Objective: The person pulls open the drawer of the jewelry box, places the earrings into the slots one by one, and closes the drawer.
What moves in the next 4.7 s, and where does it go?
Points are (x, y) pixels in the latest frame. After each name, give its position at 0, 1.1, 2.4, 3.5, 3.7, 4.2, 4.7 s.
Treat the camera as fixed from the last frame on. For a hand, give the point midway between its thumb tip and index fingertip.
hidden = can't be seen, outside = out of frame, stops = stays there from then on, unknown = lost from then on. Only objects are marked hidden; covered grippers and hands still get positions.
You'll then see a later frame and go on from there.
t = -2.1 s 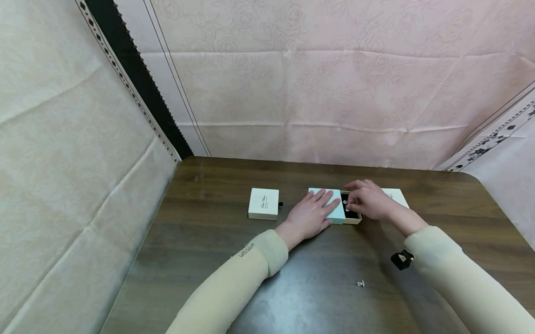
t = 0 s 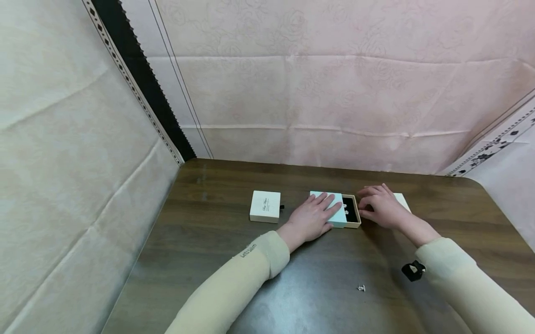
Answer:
white jewelry box with drawer: (400, 201) (400, 201) (385, 208) (389, 209) (389, 208) (388, 208) (385, 212)
right hand: (358, 213) (349, 212) (364, 209) (380, 209) (379, 210) (377, 210) (377, 215)

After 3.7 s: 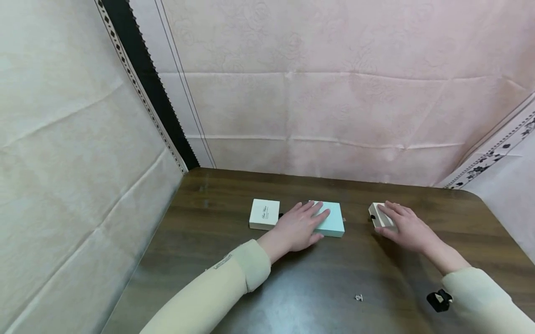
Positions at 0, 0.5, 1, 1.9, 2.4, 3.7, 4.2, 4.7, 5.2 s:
white jewelry box with drawer: (385, 216) (383, 216) (381, 220) (380, 225) (384, 222) (377, 220) (378, 224) stops
left hand: (326, 223) (317, 231) (317, 234) (323, 243) (326, 247) (321, 253) (319, 253) unknown
right hand: (376, 219) (374, 218) (374, 223) (378, 232) (383, 227) (367, 218) (369, 225) (371, 226) (376, 222)

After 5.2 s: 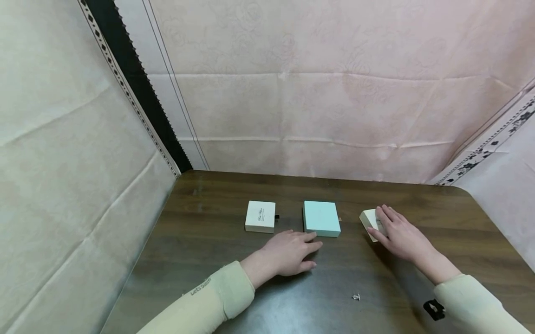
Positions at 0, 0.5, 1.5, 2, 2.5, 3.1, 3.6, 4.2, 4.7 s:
right hand: (371, 221) (368, 227) (369, 229) (368, 226) (376, 222) (391, 223) (388, 222) (385, 222) (383, 220)

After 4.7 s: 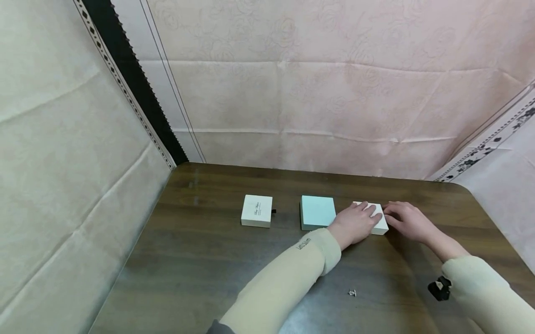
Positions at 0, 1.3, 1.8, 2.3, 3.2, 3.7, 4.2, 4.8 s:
right hand: (381, 217) (386, 220) (389, 220) (394, 221) (400, 221) (403, 221) (405, 228) (388, 253)

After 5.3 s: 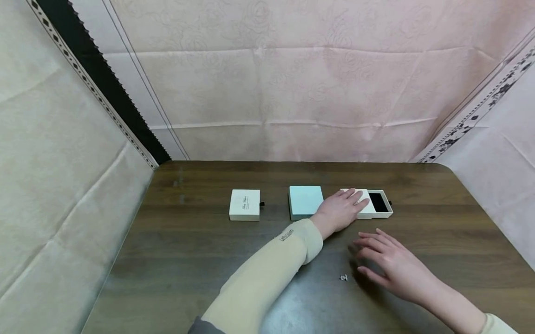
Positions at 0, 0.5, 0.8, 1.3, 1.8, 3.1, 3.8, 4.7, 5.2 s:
small silver earring: (344, 276) (344, 276) (344, 276) (342, 275) hidden (379, 219) (383, 203) (377, 200) (376, 199)
right hand: (354, 265) (344, 277) (340, 277) (337, 271) (335, 270) (379, 221) (383, 203) (376, 199) (375, 199)

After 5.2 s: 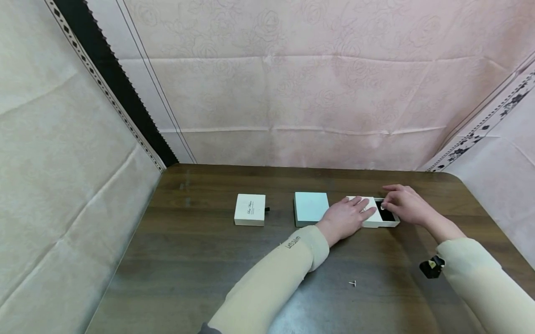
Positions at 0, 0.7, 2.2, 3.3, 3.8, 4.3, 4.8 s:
right hand: (381, 206) (383, 206) (382, 240) (358, 271) (351, 280) stops

